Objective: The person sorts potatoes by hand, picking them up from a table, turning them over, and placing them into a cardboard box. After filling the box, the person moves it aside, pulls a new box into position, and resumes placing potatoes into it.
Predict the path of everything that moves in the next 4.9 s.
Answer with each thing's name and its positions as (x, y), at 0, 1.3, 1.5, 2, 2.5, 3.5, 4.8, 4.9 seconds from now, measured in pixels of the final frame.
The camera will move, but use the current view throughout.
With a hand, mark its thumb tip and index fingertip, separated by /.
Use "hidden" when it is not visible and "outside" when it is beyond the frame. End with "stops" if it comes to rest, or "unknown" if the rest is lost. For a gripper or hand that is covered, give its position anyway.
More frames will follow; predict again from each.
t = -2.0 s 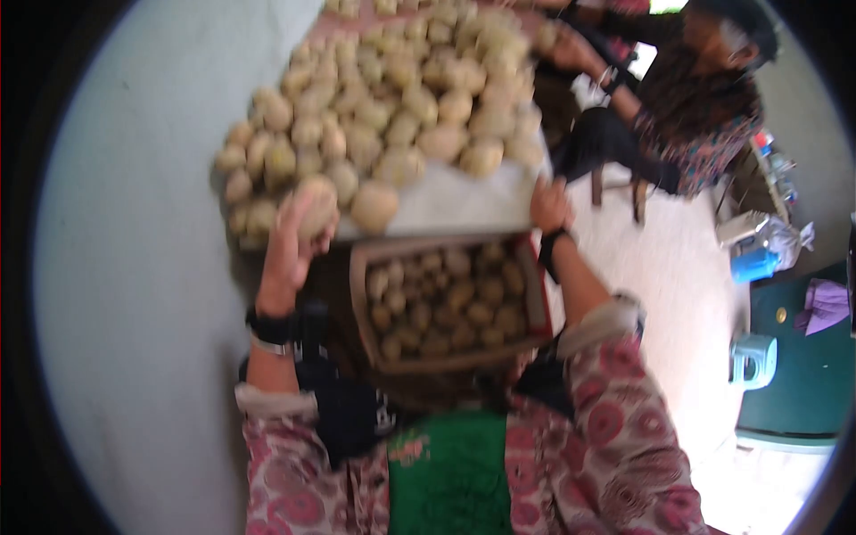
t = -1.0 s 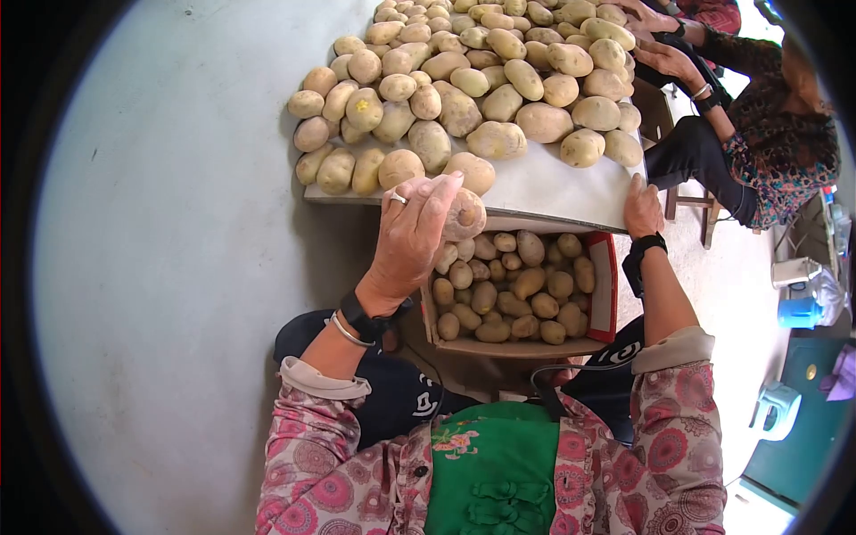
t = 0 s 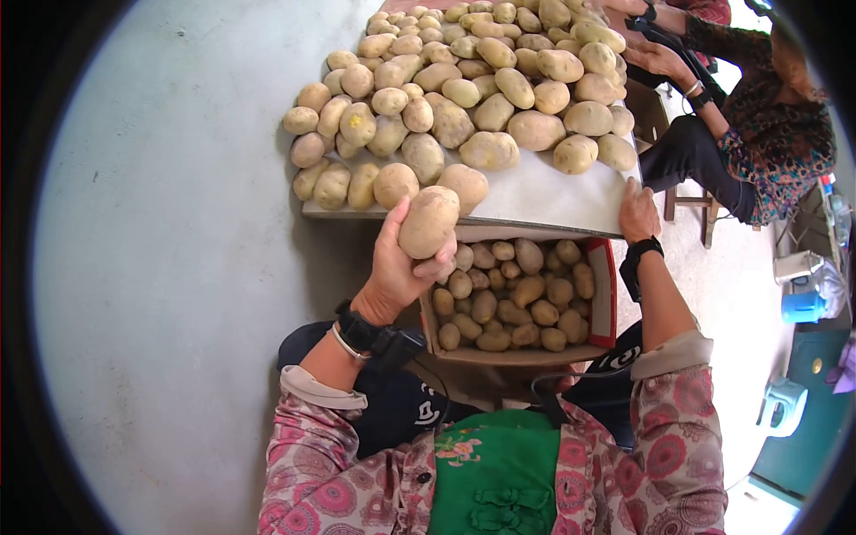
oblong potato with a yellow spot: (357, 124) (357, 124) (357, 124) (357, 124) (356, 122) (362, 174) hidden hidden
left hand: (399, 194)/(451, 210) (454, 232)/(460, 222) (347, 175)/(350, 162) (364, 151)/(343, 113) (370, 142)/(361, 103) (330, 145)/(360, 141) (424, 129)/(415, 84) (424, 132)/(416, 88)

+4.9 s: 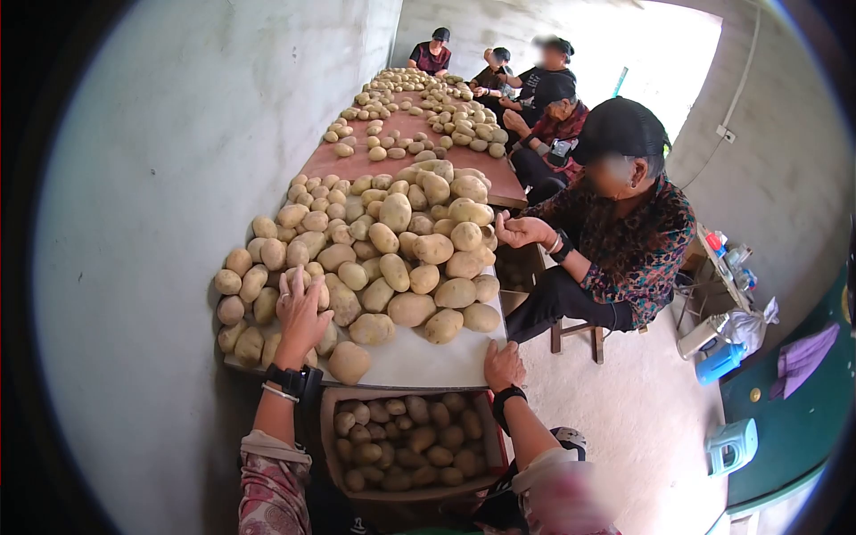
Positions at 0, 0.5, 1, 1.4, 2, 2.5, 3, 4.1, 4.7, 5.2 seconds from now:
oblong potato with a yellow spot: hidden hidden hidden hidden hidden (268, 280) (293, 393) hidden hidden hidden
large round peach-tan potato: (349, 361) (349, 361) (349, 361) (349, 361) (349, 361) (349, 361) (349, 361) (350, 359) (366, 367) (381, 393)
left hand: (322, 313)/(318, 277) (322, 318)/(316, 280) (315, 291)/(307, 273) (322, 298)/(313, 275) (303, 284)/(289, 271) (252, 284)/(253, 282) (293, 369)/(304, 364) (355, 391)/(357, 367) (372, 386)/(374, 356) (386, 415)/(391, 381)

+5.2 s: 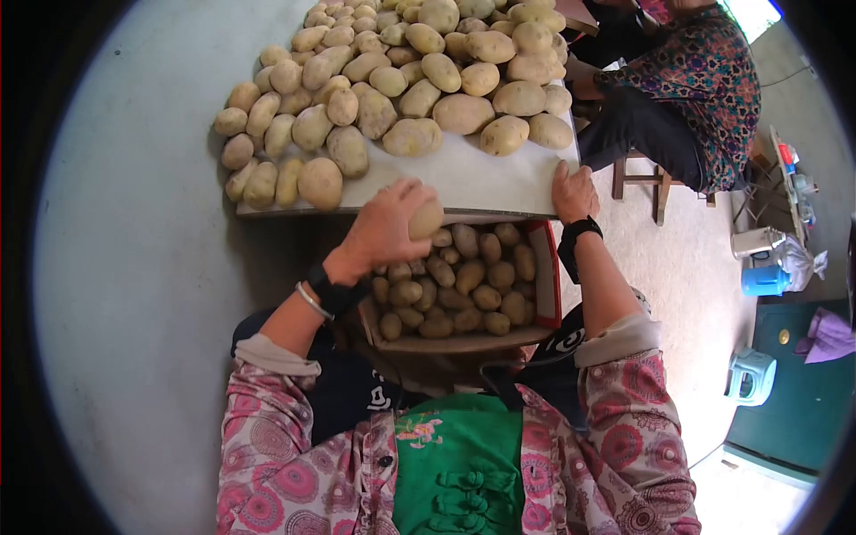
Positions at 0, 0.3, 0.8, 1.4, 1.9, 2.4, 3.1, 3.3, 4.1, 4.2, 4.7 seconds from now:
large round peach-tan potato: (421, 217) (396, 311) hidden hidden hidden hidden hidden hidden hidden hidden hidden
small pinkish oblong potato: (342, 106) (342, 106) (342, 106) (342, 106) (342, 106) (340, 101) (327, 131) (387, 214) hidden hidden hidden
left hand: (426, 243)/(433, 197) (391, 333)/(415, 301) (391, 282)/(414, 262) (332, 171)/(330, 133) (375, 147)/(369, 99) (361, 139)/(357, 104) (304, 127)/(314, 127) (368, 193)/(375, 198) (455, 277)/(469, 249) (442, 259)/(454, 238) (408, 169)/(402, 115)

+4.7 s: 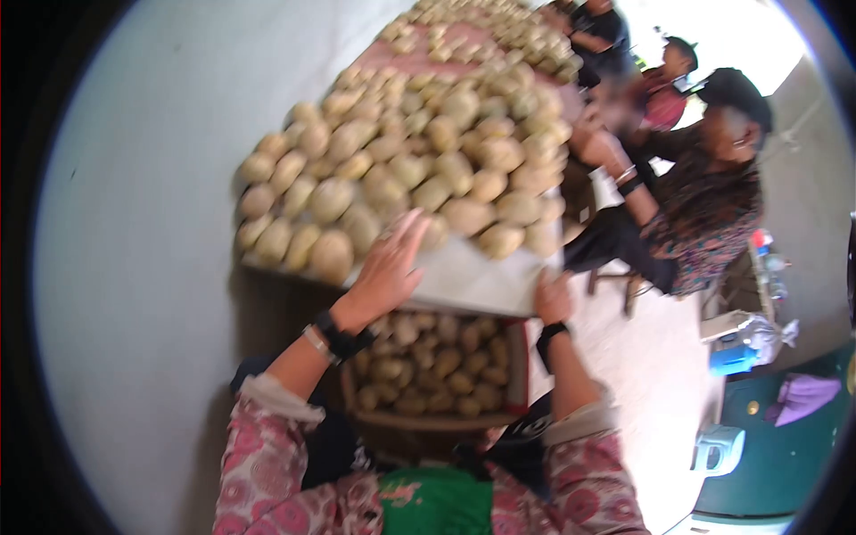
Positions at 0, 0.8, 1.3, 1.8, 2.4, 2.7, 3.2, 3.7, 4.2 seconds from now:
wide yellowish oval potato: (428, 230) (433, 258) (439, 270) (388, 329) (381, 336) stops
round tan potato: (332, 255) (332, 255) (332, 255) (332, 255) (332, 255) (332, 255) (333, 257) (364, 310) (426, 387)
left hand: (420, 267)/(424, 218) (443, 281)/(443, 238) (456, 296)/(445, 256) (388, 347)/(403, 318) (371, 326)/(381, 308) (362, 290)/(368, 275) (341, 283)/(343, 238) (370, 332)/(378, 290) (388, 368)/(406, 343)

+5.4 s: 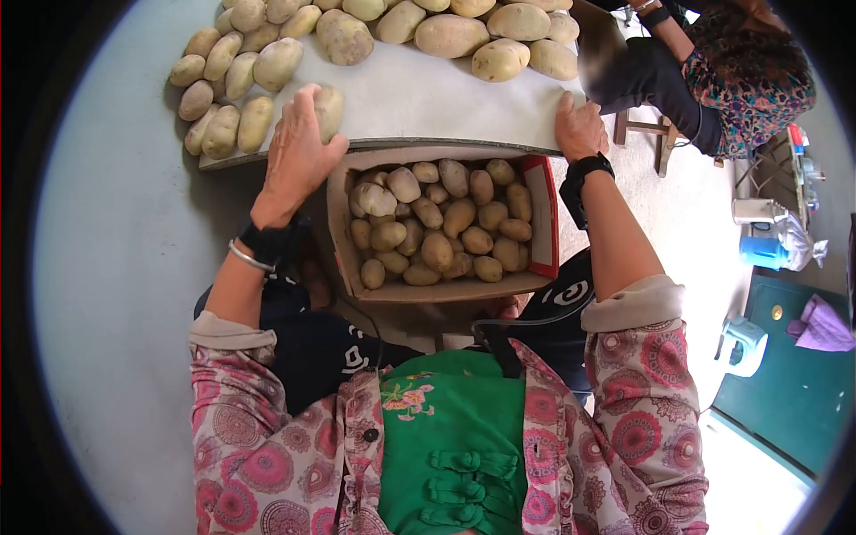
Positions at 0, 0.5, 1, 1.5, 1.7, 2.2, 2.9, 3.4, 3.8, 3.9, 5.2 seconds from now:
greyish oval potato: (322, 112) (422, 175) (518, 258) (525, 265) stops
slim yellow potato: (255, 123) (255, 123) (255, 123) (255, 123) (255, 123) (301, 127) (379, 241) hidden hidden hidden hidden
left hand: (332, 129)/(316, 91) (420, 199)/(417, 155) (506, 266)/(522, 235) (267, 113)/(237, 75) (249, 135)/(218, 107) (305, 145)/(295, 102) (364, 257)/(384, 216) (278, 145)/(268, 109) (198, 104)/(165, 78) (195, 85)/(169, 55) (343, 245)/(348, 221)

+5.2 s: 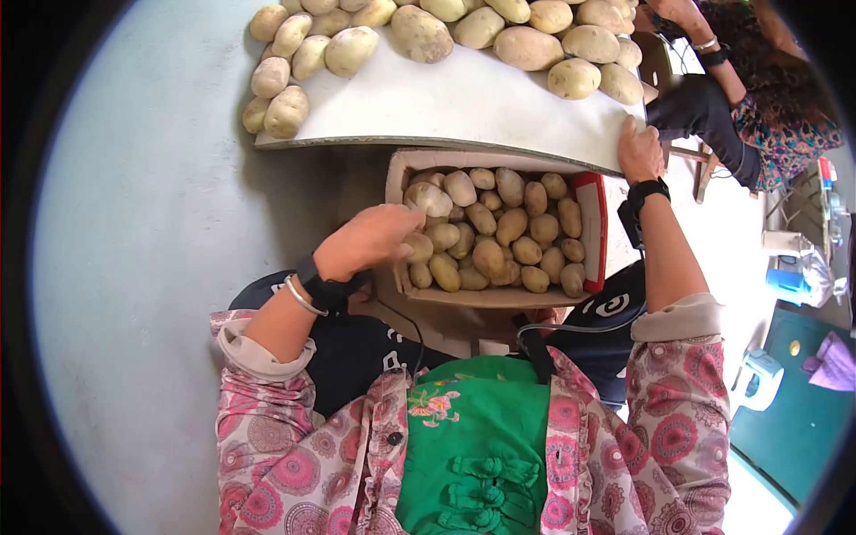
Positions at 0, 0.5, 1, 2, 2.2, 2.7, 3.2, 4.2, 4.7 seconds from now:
pinkish-brown potato: (270, 76) (270, 76) (269, 75) (456, 187) (490, 183) hidden hidden hidden hidden
lumpy blemished potato: (286, 111) (286, 111) (286, 111) (286, 111) (286, 111) (286, 111) (305, 102) (464, 221) (464, 221)
narrow pale potato: (255, 114) (255, 114) (255, 114) (255, 114) (255, 114) (255, 114) (255, 114) (255, 114) (271, 104)
left hand: (410, 243)/(418, 219) (364, 132)/(369, 119) (284, 82)/(249, 63) (449, 205)/(468, 157) (469, 187)/(481, 139) (358, 96)/(352, 56) (321, 110)/(299, 86) (430, 170)/(445, 127) (278, 114)/(261, 85)

